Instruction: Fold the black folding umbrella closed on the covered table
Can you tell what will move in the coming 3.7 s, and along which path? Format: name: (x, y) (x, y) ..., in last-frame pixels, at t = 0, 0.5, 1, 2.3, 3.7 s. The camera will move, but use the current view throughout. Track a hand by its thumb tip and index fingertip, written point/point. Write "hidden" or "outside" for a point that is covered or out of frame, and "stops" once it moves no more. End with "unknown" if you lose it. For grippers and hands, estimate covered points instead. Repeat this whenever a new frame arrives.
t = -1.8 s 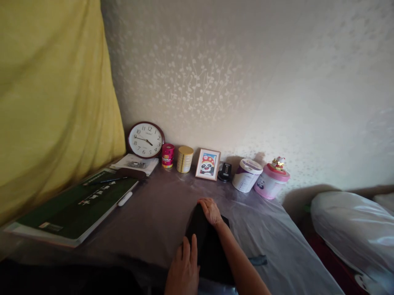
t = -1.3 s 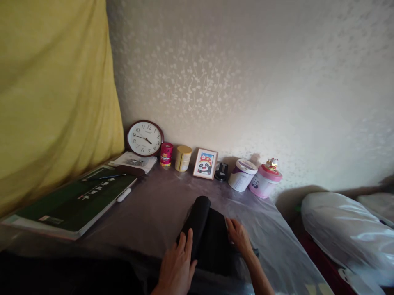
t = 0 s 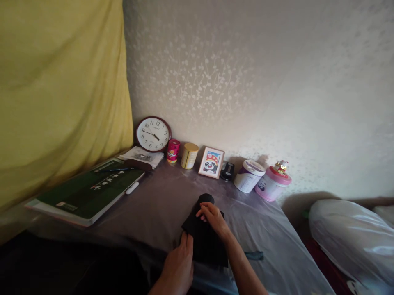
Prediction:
left hand: (183, 262)/(192, 235) (196, 258)/(202, 234) (187, 259)/(196, 230) (184, 260)/(194, 228) (183, 257)/(197, 231)
right hand: (202, 206)/(199, 207) (195, 220)/(190, 216) (200, 205)/(194, 208) (216, 213)/(213, 214) (195, 210)/(191, 212)

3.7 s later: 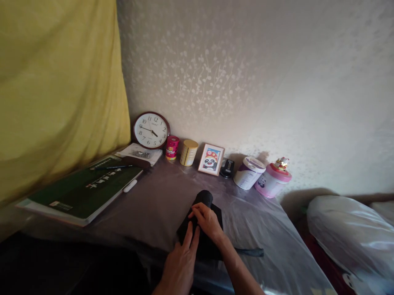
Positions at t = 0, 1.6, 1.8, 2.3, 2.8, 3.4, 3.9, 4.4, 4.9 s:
black folding umbrella: (201, 225) (200, 224) (200, 223) (198, 224) stops
left hand: (184, 255)/(197, 229) (187, 250)/(191, 223) (186, 250)/(191, 223) (186, 250)/(190, 223) (185, 250)/(187, 221) (184, 249)/(188, 225) (181, 252)/(183, 224) stops
right hand: (195, 208)/(191, 210) (215, 212)/(215, 214) (212, 210)/(212, 210) (201, 202)/(202, 196) (194, 206)/(192, 204) (195, 218)/(188, 214) (197, 193)/(190, 194) (191, 211)/(184, 208) (220, 206)/(217, 206)

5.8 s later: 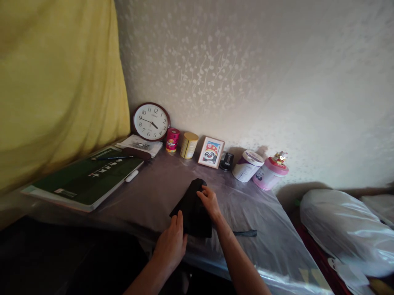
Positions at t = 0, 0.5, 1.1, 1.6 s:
right hand: (198, 191)/(199, 186) (191, 204)/(187, 198) (192, 206)/(185, 202) (196, 181)/(190, 180)

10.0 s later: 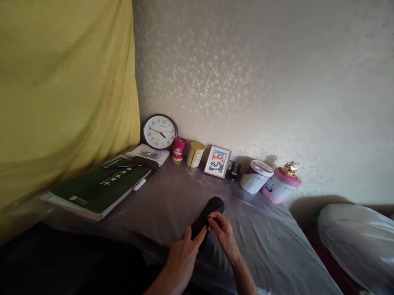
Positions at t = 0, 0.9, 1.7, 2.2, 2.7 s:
left hand: (191, 248)/(205, 228) (186, 259)/(197, 224) (180, 256)/(198, 227) (182, 255)/(193, 224) (174, 247)/(187, 224)
right hand: (210, 219)/(208, 220) (203, 215)/(197, 207) (227, 231)/(221, 230) (231, 233)/(222, 231) (235, 237)/(228, 235)

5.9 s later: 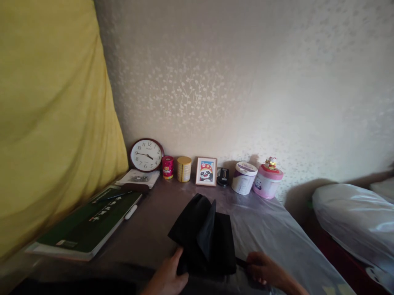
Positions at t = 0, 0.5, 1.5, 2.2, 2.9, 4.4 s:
black folding umbrella: (201, 235) (214, 245) (213, 253) (216, 254) (211, 252) (213, 247)
left hand: (184, 272)/(187, 246) (184, 285)/(189, 245) (187, 291)/(197, 264) (187, 294)/(197, 264) unknown
right hand: (251, 271)/(250, 274) (236, 229)/(226, 220) (202, 222)/(199, 225) (210, 221)/(204, 218) (199, 219)/(198, 223) (239, 222)/(237, 223)

